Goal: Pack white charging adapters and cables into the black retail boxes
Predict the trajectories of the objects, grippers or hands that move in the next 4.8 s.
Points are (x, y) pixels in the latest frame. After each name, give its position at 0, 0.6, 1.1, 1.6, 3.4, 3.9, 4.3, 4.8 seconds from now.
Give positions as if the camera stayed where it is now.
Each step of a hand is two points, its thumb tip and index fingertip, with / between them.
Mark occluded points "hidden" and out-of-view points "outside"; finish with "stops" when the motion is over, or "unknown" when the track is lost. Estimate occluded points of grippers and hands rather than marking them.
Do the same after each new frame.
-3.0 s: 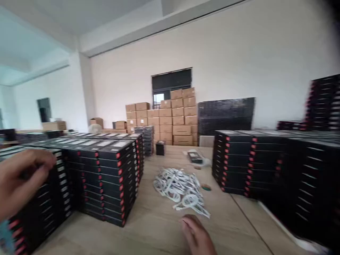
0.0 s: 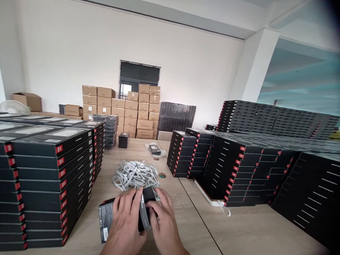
black retail box: (125, 214) (118, 219) (92, 235) stops
clear plastic tray with white adapter: hidden (153, 201) (148, 234) (146, 236) (137, 230) (147, 242) stops
coiled white cable: (150, 192) (150, 192) (150, 192) (150, 192) (143, 192) (141, 201) (149, 216) (149, 207)
left hand: (136, 224)/(143, 189) (133, 221)/(136, 191) (133, 214)/(135, 195) (144, 233)/(148, 220) (133, 220)/(142, 216) (141, 202)/(146, 196) (149, 210)/(151, 217) (145, 205)/(146, 213)
right hand: (153, 209)/(146, 205) (167, 190)/(169, 195) (155, 202)/(153, 208) (160, 201)/(157, 196) (151, 195)/(143, 187) (143, 209)/(145, 199) (154, 200)/(151, 200) (155, 208)/(157, 221)

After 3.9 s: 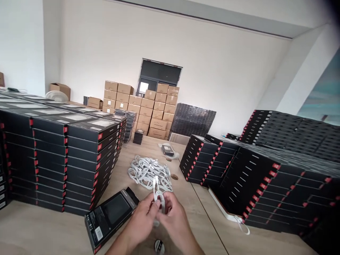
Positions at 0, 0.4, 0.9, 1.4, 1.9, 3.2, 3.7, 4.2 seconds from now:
coiled white cable: (159, 197) (166, 212) (166, 205) (166, 209) (170, 211) (172, 230) (167, 211) (170, 211)
left hand: (159, 198)/(162, 193) (167, 207)/(167, 214) (164, 201)/(163, 210) (164, 204)/(162, 210) (164, 207)/(165, 225) (172, 228)/(170, 234) (170, 214)/(167, 217) (176, 212)/(174, 216)
right hand: (159, 205)/(161, 197) (172, 199)/(168, 198) (171, 207)/(173, 219) (174, 203)/(169, 194) (203, 193)/(201, 195) (186, 226)/(182, 230) (172, 207)/(171, 213) (174, 200)/(166, 193)

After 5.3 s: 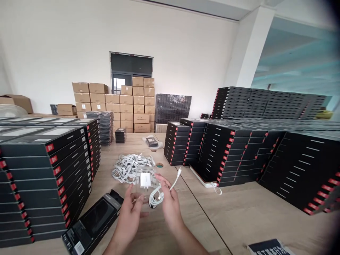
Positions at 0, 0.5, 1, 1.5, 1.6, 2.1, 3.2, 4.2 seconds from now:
clear plastic tray with white adapter: (146, 190) (139, 186) (136, 189) (135, 188) (132, 197) (130, 196) (138, 202) (135, 197)
coiled white cable: (157, 196) (146, 195) (144, 198) (141, 200) (137, 208) (136, 206) (140, 215) (140, 208)
left hand: (144, 195)/(136, 185) (142, 195)/(140, 186) (140, 193)/(139, 188) (139, 194)/(140, 186) (135, 193)/(137, 181) (132, 190)/(127, 175) (141, 199)/(139, 179) (137, 193)/(130, 176)
right hand: (162, 179)/(156, 176) (152, 183)/(150, 174) (151, 189)/(146, 182) (144, 192)/(139, 185) (143, 194)/(138, 187) (151, 183)/(153, 183) (147, 192)/(140, 185) (148, 192)/(140, 184)

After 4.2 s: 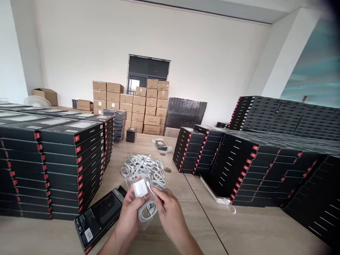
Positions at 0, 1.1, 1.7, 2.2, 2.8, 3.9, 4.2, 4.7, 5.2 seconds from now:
clear plastic tray with white adapter: (143, 198) (141, 195) (141, 197) (141, 198) (143, 202) (141, 202) (140, 199) (148, 215) (154, 205)
coiled white cable: (147, 210) (144, 206) (145, 208) (145, 209) (146, 215) (141, 214) (141, 213) (146, 232) (149, 217)
left hand: (147, 195)/(140, 176) (143, 192)/(141, 179) (146, 193)/(144, 182) (142, 198)/(143, 185) (145, 203)/(146, 184) (141, 201)/(142, 189) (139, 199)/(144, 190) (146, 213)/(153, 200) (125, 206)/(120, 191)
right hand: (157, 196)/(149, 186) (156, 193)/(150, 192) (153, 192)/(153, 193) (151, 191)/(149, 182) (151, 190)/(148, 182) (144, 212)/(141, 205) (149, 206)/(144, 197) (164, 188)/(159, 181) (168, 187)/(166, 185)

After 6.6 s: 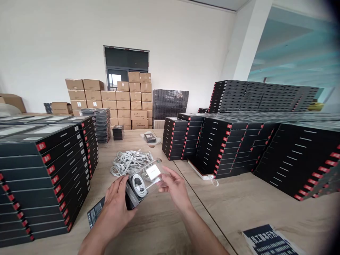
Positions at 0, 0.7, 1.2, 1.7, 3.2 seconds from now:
black retail box: (114, 205) (120, 201) (135, 197) (135, 204) (135, 206)
clear plastic tray with white adapter: (147, 178) (140, 183) (148, 183) (135, 186) (135, 207)
coiled white cable: (139, 186) (135, 193) (144, 193) hidden hidden
left hand: (132, 203)/(129, 175) (134, 205)/(130, 172) (146, 209)/(133, 170) (135, 197)/(118, 170) (125, 193)/(129, 194)
right hand: (162, 173)/(162, 166) (161, 173)/(154, 170) (155, 184)/(151, 176) (148, 180)/(139, 174) (146, 194)/(143, 194)

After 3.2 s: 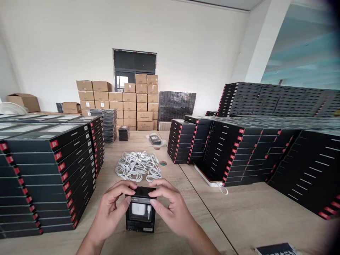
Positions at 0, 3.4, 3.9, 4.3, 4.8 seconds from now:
black retail box: (183, 122) (179, 116) (133, 167) (132, 192) (124, 198)
right hand: (152, 199)/(149, 198) (180, 127)/(182, 120) (143, 187)/(135, 178) unknown

